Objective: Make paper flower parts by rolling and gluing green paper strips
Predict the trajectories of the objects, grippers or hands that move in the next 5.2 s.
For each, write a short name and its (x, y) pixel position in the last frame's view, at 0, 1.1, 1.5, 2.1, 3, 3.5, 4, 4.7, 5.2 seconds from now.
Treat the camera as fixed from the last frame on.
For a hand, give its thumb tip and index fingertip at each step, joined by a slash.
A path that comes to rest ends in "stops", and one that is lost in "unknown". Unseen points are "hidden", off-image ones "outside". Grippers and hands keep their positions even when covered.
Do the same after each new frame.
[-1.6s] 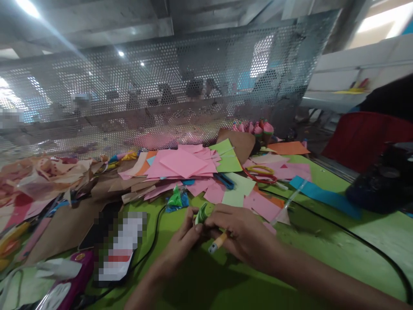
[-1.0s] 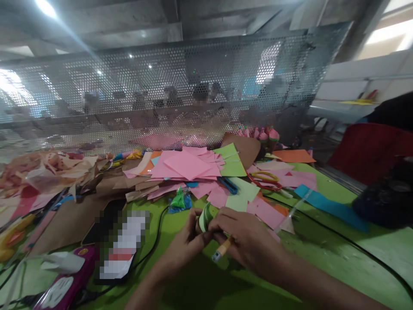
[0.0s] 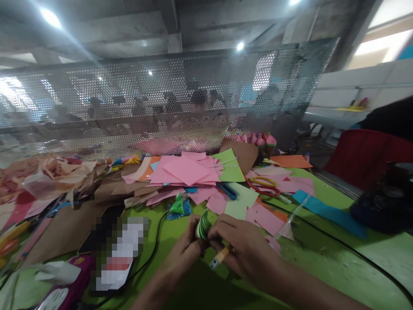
rolled green paper flower bud: (205, 226) (203, 226) (204, 227) (198, 223) (197, 224) (193, 223) (194, 229) stops
yellow pencil: (223, 255) (230, 260) (225, 262) (233, 258) (232, 224) (232, 209) (235, 210) stops
pink hot glue gun: hidden hidden hidden hidden (276, 263) (276, 263) (271, 258) (300, 234) (280, 245)
left hand: (209, 239)/(206, 233) (204, 241)/(206, 232) (205, 243)/(207, 233) (200, 235)/(202, 224) (193, 235)/(200, 218) (192, 234)/(197, 219) (193, 247)/(200, 225) (197, 251)/(201, 229) (196, 248)/(201, 227)
right hand: (218, 245)/(214, 247) (215, 239)/(210, 246) (215, 239)/(213, 246) (217, 238)/(209, 242) (228, 207)/(221, 204) (250, 228)/(251, 228) (302, 279)/(292, 271) (305, 258)/(287, 235) (288, 273)/(289, 272)

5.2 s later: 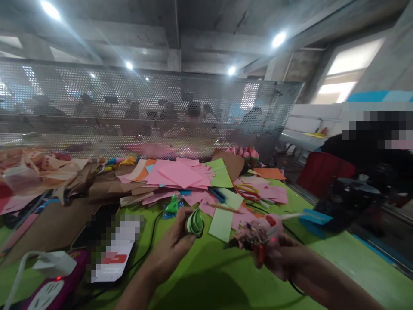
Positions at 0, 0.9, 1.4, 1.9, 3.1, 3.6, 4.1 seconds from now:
pink hot glue gun: (259, 234) (242, 230) (239, 230) (239, 231) hidden hidden (241, 237)
right hand: (264, 252)/(265, 253) (243, 243)/(233, 233) (239, 245)/(225, 230) (237, 246)/(221, 233) unknown

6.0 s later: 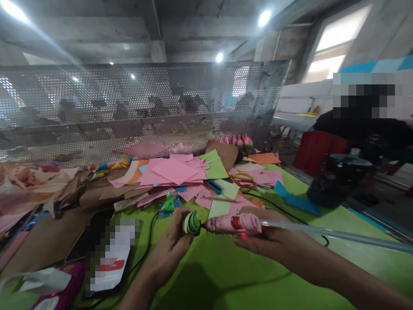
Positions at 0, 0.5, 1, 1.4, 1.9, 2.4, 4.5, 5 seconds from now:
pink hot glue gun: hidden (237, 222) (240, 221) (246, 232) (273, 246) stops

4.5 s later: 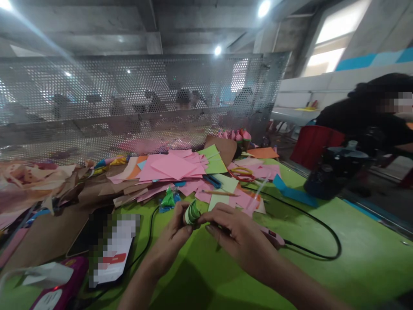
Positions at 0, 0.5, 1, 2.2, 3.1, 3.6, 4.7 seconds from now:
right hand: (209, 226)/(195, 223) (209, 225)/(194, 225) (209, 227)/(193, 225) (213, 234)/(196, 227) (211, 231)/(200, 235) (211, 231)/(201, 234) (207, 243)/(198, 241)

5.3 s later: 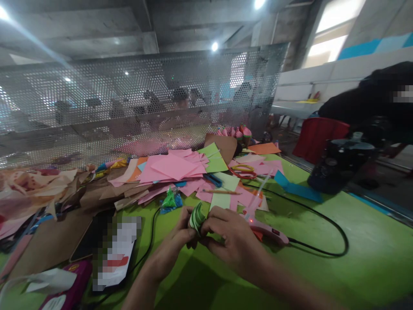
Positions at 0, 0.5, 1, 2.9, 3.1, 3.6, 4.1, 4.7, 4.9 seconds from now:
left hand: (196, 230)/(198, 218) (195, 227)/(198, 218) (194, 226)/(196, 216) (195, 232)/(198, 219) (194, 231)/(197, 219) (195, 232)/(198, 220) (195, 233)/(199, 220) (194, 226)/(204, 215) (205, 247)/(206, 214)
right hand: (200, 237)/(202, 240) (203, 237)/(200, 238) (207, 235)/(203, 231) (216, 234)/(211, 233) (215, 235)/(207, 234) (213, 237)/(207, 240) (211, 241)/(206, 243) (208, 214)/(201, 204) (205, 211)/(199, 209)

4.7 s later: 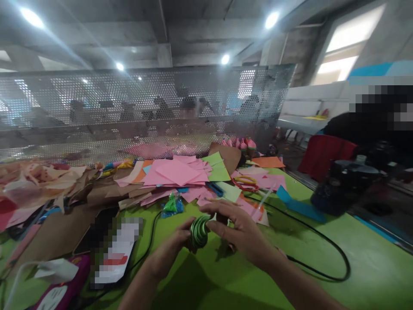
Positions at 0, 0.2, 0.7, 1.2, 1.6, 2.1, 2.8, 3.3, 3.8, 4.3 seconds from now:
rolled green paper flower bud: (199, 231) (198, 233) (198, 235) (200, 233) (197, 223) (191, 217) (190, 214) (198, 221) (201, 226) (193, 215)
left hand: (193, 232)/(204, 223) (202, 255)/(205, 222) (213, 256)/(210, 232) (214, 255)/(211, 238) (208, 245)/(206, 220) (200, 234)/(199, 216) (201, 231)/(199, 214) (208, 241)/(207, 228) (207, 243)/(203, 224) (200, 234)/(195, 220)
right hand: (208, 222)/(201, 212) (205, 218)/(199, 216) (204, 221)/(198, 221) (205, 223)/(197, 210) (212, 219)/(205, 205) (221, 215)/(213, 211) (213, 224)/(212, 226) (214, 224)/(213, 225) (219, 226)/(215, 228) (229, 208)/(224, 208)

